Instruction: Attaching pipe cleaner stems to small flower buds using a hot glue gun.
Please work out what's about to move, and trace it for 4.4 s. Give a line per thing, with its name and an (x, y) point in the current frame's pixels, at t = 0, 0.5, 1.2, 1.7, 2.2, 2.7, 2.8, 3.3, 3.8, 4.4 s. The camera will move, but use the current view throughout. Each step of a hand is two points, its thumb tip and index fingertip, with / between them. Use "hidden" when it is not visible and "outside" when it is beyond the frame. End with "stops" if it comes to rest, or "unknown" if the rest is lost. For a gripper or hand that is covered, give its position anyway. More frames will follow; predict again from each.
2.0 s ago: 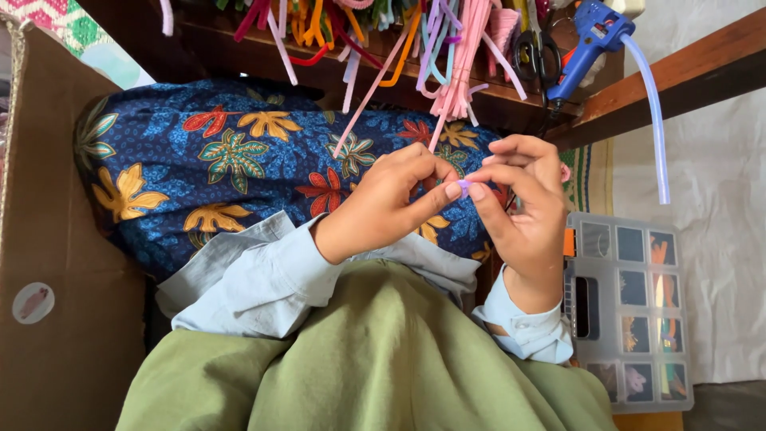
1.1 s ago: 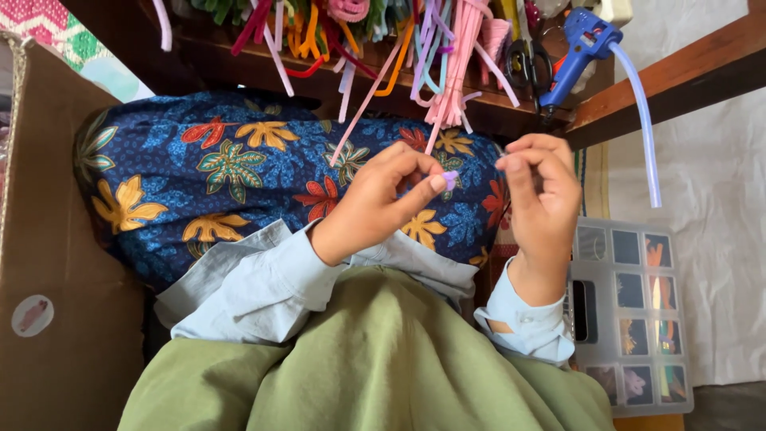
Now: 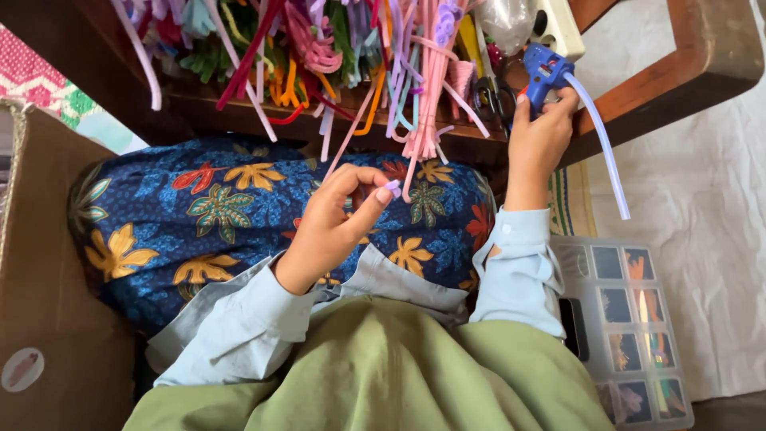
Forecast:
small purple pipe cleaner flower bud: (394, 188) (384, 176) (390, 189) (393, 192) stops
blue hot glue gun: (545, 75) (568, 134) (472, 223) (468, 223) (475, 224) (475, 225) (477, 224) (477, 225) (480, 224) (486, 223)
right hand: (525, 101)/(556, 89) (544, 159)/(594, 125) (468, 250)/(466, 232) (461, 249)/(467, 214) (472, 257)/(493, 208) (471, 256)/(494, 205) (472, 257)/(494, 208) (470, 257)/(497, 206) (474, 257)/(496, 210) (481, 256)/(506, 203)

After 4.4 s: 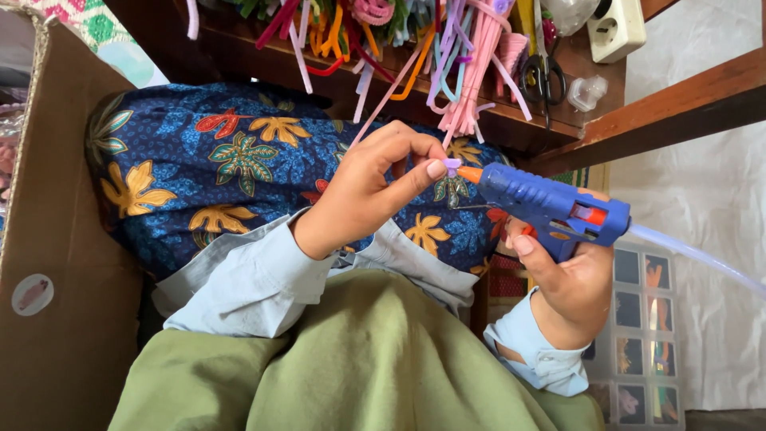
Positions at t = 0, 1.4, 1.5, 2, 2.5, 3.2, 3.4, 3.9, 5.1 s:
blue hot glue gun: (557, 210) (558, 212) (556, 212) (555, 212) (554, 212) (556, 214) (563, 216) (557, 215) (594, 209)
right hand: (524, 246)/(562, 194) (523, 245)/(559, 199) (523, 246)/(555, 200) (519, 247)/(561, 199) (520, 244)/(558, 197) (522, 249)/(560, 201) (529, 251)/(568, 206) (522, 249)/(559, 201) (555, 239)/(574, 193)

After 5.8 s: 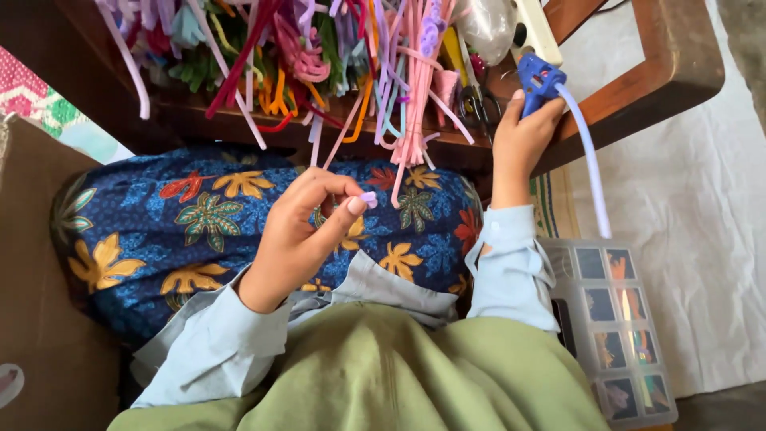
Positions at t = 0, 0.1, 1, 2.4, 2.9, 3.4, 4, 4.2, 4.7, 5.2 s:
small purple pipe cleaner flower bud: (370, 199) (371, 199) (397, 205) (408, 212) (413, 212) (417, 218) (425, 236) (426, 238) (429, 238) (425, 233)
blue hot glue gun: (537, 81) (529, 84) (514, 84) stops
left hand: (363, 202)/(367, 195) (366, 202)/(367, 196) (390, 211)/(390, 204) (398, 211)/(403, 212) (406, 214)/(412, 217) (406, 215)/(411, 213) (414, 232)/(415, 226) (413, 232)/(416, 227) (417, 233)/(421, 228) (412, 232)/(416, 233)
right hand: (518, 92)/(548, 89) (513, 92)/(540, 90) (398, 227)/(412, 194) (408, 214)/(414, 216) (416, 214)/(418, 217) (418, 224)/(424, 227) (432, 242)/(422, 240) stops

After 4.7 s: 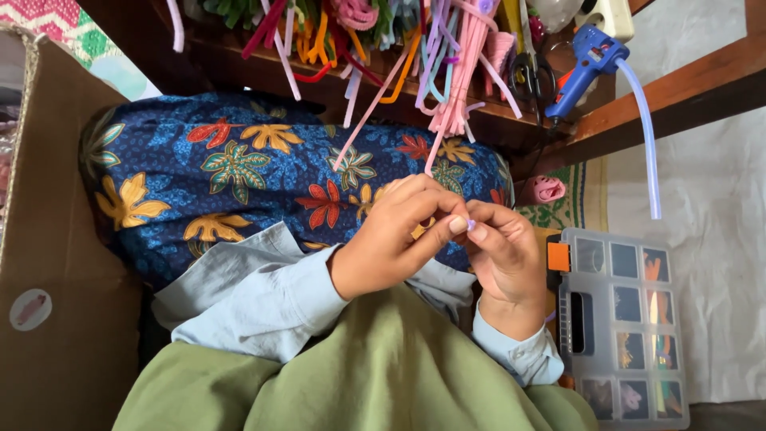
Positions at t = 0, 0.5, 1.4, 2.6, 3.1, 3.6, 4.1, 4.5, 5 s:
small purple pipe cleaner flower bud: (470, 224) (467, 218) (467, 213) (464, 208) stops
left hand: (463, 217)/(468, 212) (456, 215)/(459, 217) (460, 213)/(457, 208) (452, 211)/(452, 212) (451, 211)/(447, 212) (456, 213)/(453, 206) (453, 211)/(452, 205) (452, 210)/(454, 202) (455, 208)/(457, 196)
right hand: (471, 229)/(465, 228) (467, 225)/(460, 224) (486, 213)/(478, 207) (474, 211)/(469, 206) (528, 192)/(522, 195) (460, 213)/(463, 215) (464, 217)/(459, 219) (464, 215)/(459, 218) (464, 214)/(454, 212)

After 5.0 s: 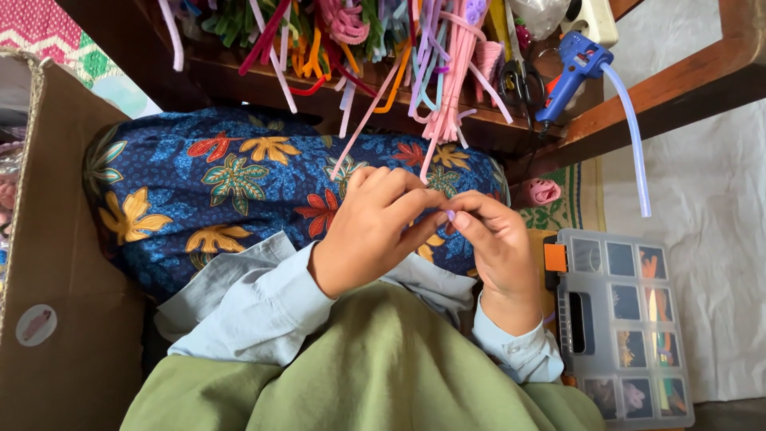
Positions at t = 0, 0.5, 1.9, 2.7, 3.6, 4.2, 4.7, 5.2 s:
small purple pipe cleaner flower bud: (451, 215) (453, 218) (452, 217) (446, 203) outside hidden hidden hidden
left hand: (445, 211)/(446, 199) (449, 213)/(448, 202) (449, 212)/(449, 206) (443, 205)/(442, 200) (405, 166)/(409, 162) (403, 163)/(406, 160) (403, 166)/(407, 162) (402, 171)/(405, 168)
right hand: (456, 217)/(447, 215) (459, 222)/(447, 219) (462, 220)/(454, 222) (454, 206)/(455, 193) outside outside (471, 80)/(475, 86) (466, 146)/(456, 145)

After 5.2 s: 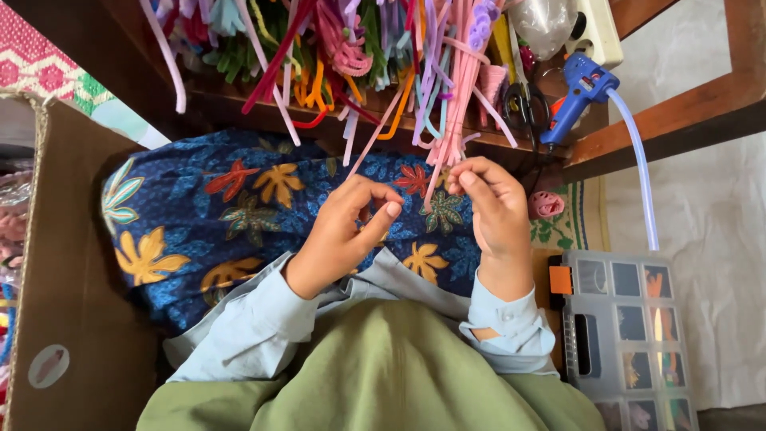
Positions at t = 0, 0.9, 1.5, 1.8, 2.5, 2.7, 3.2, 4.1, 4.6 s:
left hand: (397, 205)/(401, 201) (420, 203)/(411, 200) (438, 228)/(437, 216) (434, 225)/(434, 223) (429, 220)/(413, 229) (426, 221)/(415, 226) (419, 221)/(414, 220) (385, 190)/(376, 190) (373, 195)/(375, 182)
right hand: (463, 173)/(454, 171) (426, 229)/(425, 207) (437, 241)/(438, 225) (442, 243)/(441, 229) (428, 250)/(428, 227) (424, 251)/(425, 222) (422, 252)/(426, 220) (454, 134)/(461, 141) (424, 73)/(443, 87)

